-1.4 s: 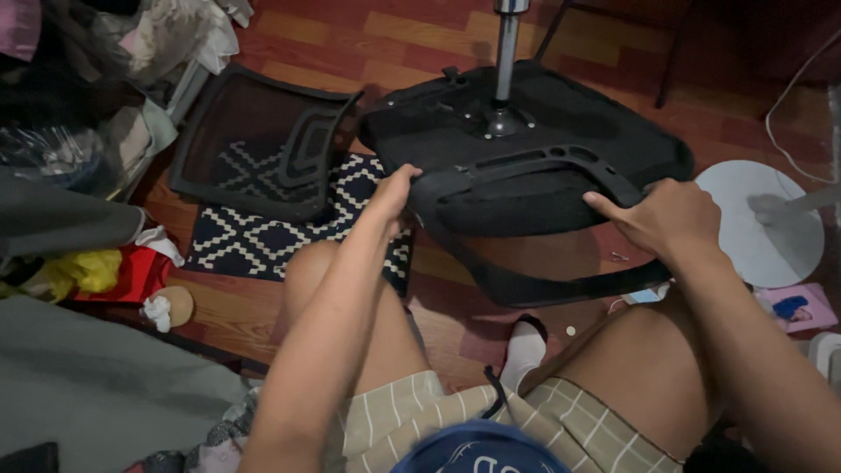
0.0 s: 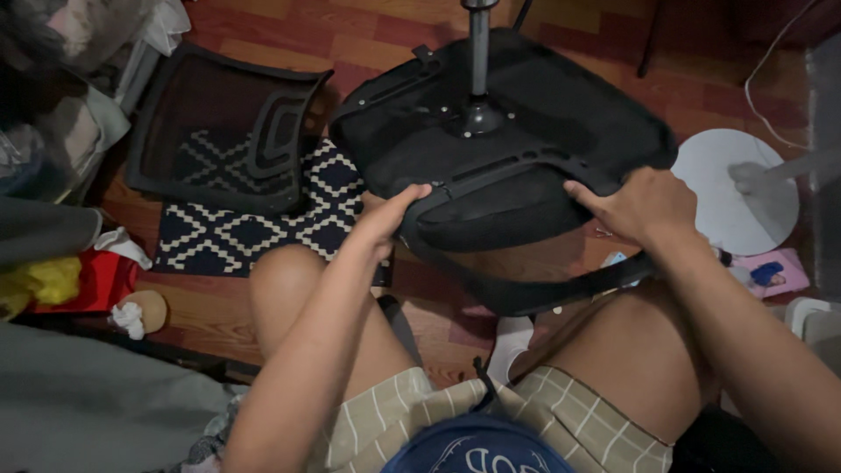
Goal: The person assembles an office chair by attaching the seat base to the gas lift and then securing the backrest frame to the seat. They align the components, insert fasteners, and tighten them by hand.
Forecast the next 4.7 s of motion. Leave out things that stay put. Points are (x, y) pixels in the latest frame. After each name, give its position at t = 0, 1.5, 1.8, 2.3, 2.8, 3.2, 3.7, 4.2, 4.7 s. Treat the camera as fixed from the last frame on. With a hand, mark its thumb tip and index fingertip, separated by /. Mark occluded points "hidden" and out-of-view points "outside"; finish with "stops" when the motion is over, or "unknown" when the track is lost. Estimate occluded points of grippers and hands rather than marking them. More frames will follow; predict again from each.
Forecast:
black office chair seat with armrests and chrome wheeled base: (497, 138) (494, 139) (493, 129) (495, 129) (499, 120) (497, 124) (498, 123) (493, 130) (499, 120)
left hand: (424, 189)/(400, 186) (432, 179)/(404, 169) (428, 175)/(408, 166) (429, 170)/(389, 171) (440, 177)/(384, 171) (440, 177)/(385, 168) (438, 180)/(383, 166) (424, 182)/(376, 159) (419, 163)/(411, 179)
right hand: (566, 190)/(630, 211) (619, 154)/(624, 177) (598, 150)/(611, 154) (597, 168)/(606, 141) (603, 163)/(633, 151) (601, 159)/(618, 151) (614, 147)/(614, 164) (587, 172)/(592, 193) (606, 147)/(614, 155)

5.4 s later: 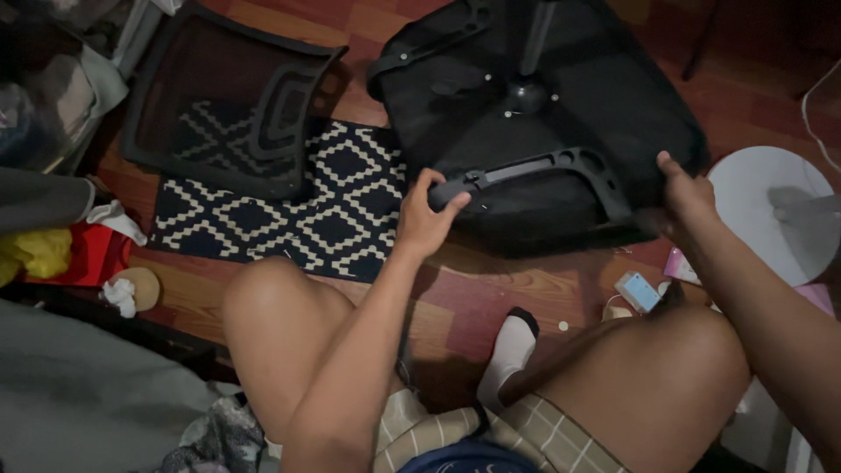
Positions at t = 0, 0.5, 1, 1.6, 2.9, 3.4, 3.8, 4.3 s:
black office chair seat with armrests and chrome wheeled base: (534, 116) (536, 111) (540, 110) (540, 114) (533, 125) (523, 124) (534, 132) (523, 138)
left hand: (464, 195)/(442, 182) (458, 209)/(433, 195) (458, 213)/(434, 199) (455, 197)/(437, 181) (447, 186)/(420, 178) (435, 173)/(414, 186) (460, 175)/(445, 165) (464, 186)/(443, 177)
right hand: (664, 154)/(677, 174) (667, 149)/(672, 164) (670, 152)/(675, 178) (671, 154)/(672, 177) (661, 155)/(655, 169) (664, 158)/(653, 160) (632, 203)/(629, 217) (611, 207)/(605, 228)

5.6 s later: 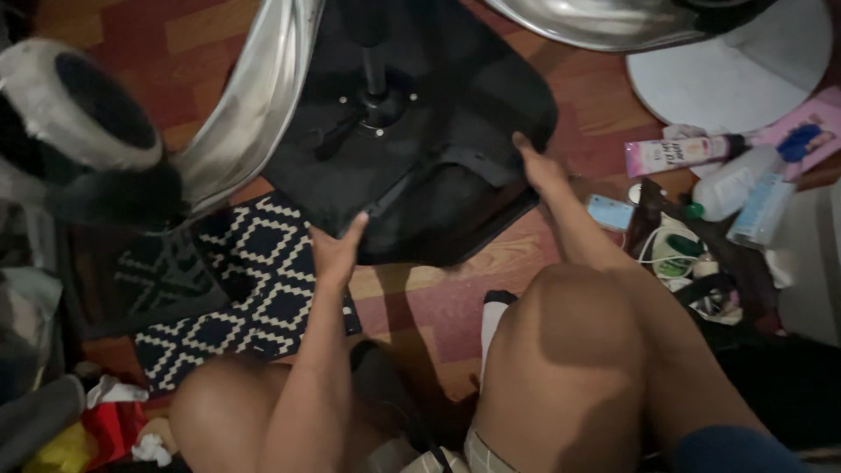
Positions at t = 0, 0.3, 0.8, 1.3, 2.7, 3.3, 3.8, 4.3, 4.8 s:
black office chair seat with armrests and chrome wheeled base: (392, 129) (384, 131) (386, 128) (387, 133) (382, 141) (375, 145) (379, 143) (364, 149) (366, 151)
left hand: (364, 218)/(315, 210) (372, 229)/(323, 211) (370, 216)/(329, 203) (369, 224)/(313, 213) (356, 218)/(332, 208) (331, 212)/(313, 209) (332, 239)/(324, 239) (448, 198)/(470, 212) (439, 215)/(450, 219)
right hand: (515, 137)/(530, 157) (511, 127)/(518, 127) (503, 140)/(510, 133) (508, 155)/(522, 154) unknown

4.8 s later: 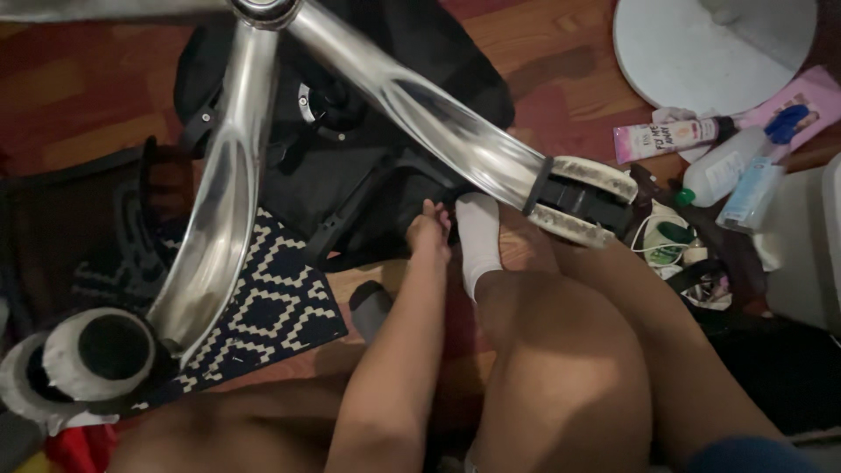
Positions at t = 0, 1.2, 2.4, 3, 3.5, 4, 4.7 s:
black office chair seat with armrests and chrome wheeled base: (344, 134) (340, 133) (351, 140) (346, 135) (353, 123) (355, 118) (346, 118)
left hand: (427, 199)/(440, 202) (425, 202)/(431, 202) (431, 211)/(436, 211) (428, 206)/(434, 206) (432, 197)/(438, 196) (438, 189)/(446, 189) (378, 205)/(377, 214)

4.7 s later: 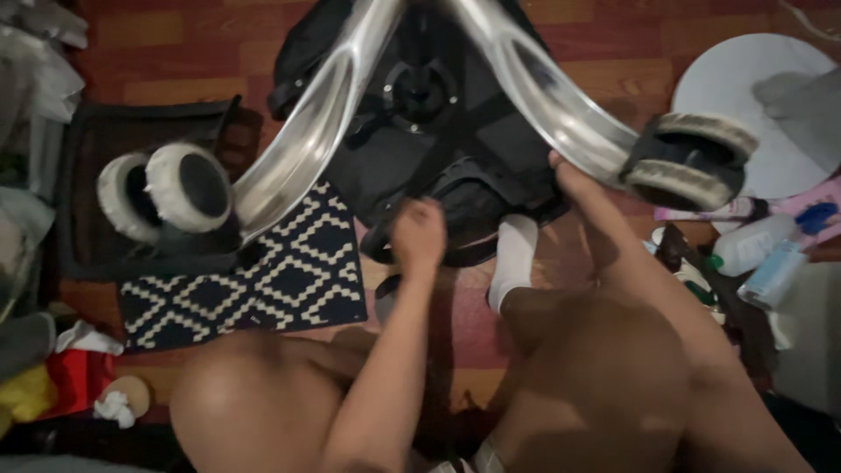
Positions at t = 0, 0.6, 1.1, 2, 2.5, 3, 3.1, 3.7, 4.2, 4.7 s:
black office chair seat with armrests and chrome wheeled base: (423, 121) (427, 113) (431, 99) (395, 157) (417, 190) (405, 206) (402, 204) (403, 202) (396, 192) (394, 172)
left hand: (434, 205)/(429, 214) (375, 199)/(367, 216) (369, 185)/(352, 207) (319, 242)/(308, 266) (343, 279)/(336, 300) (344, 330)/(325, 301) (346, 328)/(332, 304) (343, 325)/(339, 301) (340, 300)/(339, 287) (327, 281)/(328, 282)
right hand: (554, 148)/(569, 143) (553, 147)/(569, 160) (565, 143)/(577, 158) (568, 173)/(607, 194) (613, 197)/(655, 225) (607, 203)/(643, 222) (607, 209)/(645, 229) (614, 210)/(651, 238) (597, 179)/(625, 205) (595, 188)/(636, 211)

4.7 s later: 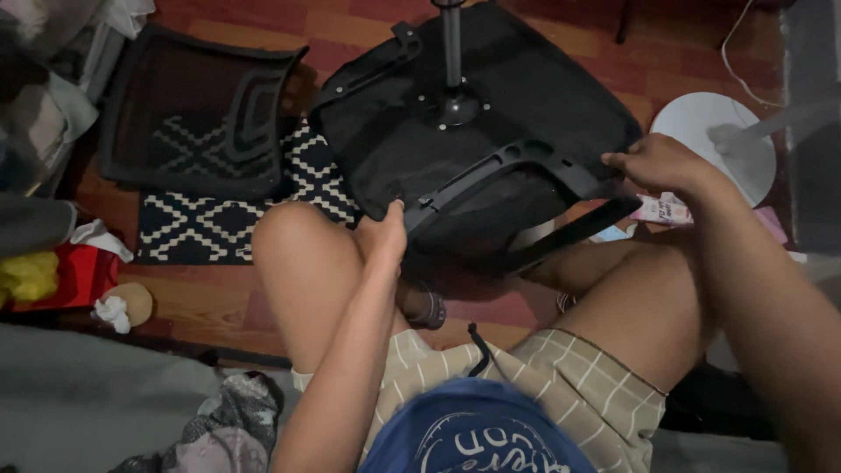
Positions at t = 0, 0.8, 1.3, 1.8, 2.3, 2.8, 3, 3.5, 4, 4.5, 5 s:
black office chair seat with armrests and chrome wheeled base: (470, 126) (474, 137) (476, 134) (472, 135) (487, 125) (491, 131) stops
left hand: (397, 201)/(384, 214) (400, 201)/(388, 210) (397, 201)/(387, 211) (393, 201)/(408, 205) (400, 194)/(403, 204) (409, 214)/(420, 222) (412, 216)/(422, 224) (412, 224)/(421, 230) (457, 287)/(411, 224) (452, 250)/(411, 220) (431, 229)/(407, 192)
right hand: (608, 161)/(631, 184) (519, 188)/(540, 153) (518, 181)/(552, 145) (562, 151)/(609, 122) (613, 120)/(623, 139) (626, 89)/(631, 110) (626, 93)/(635, 109) (633, 78)/(638, 99) (635, 80)/(642, 105) (640, 81)/(646, 99) (636, 86)/(644, 109)

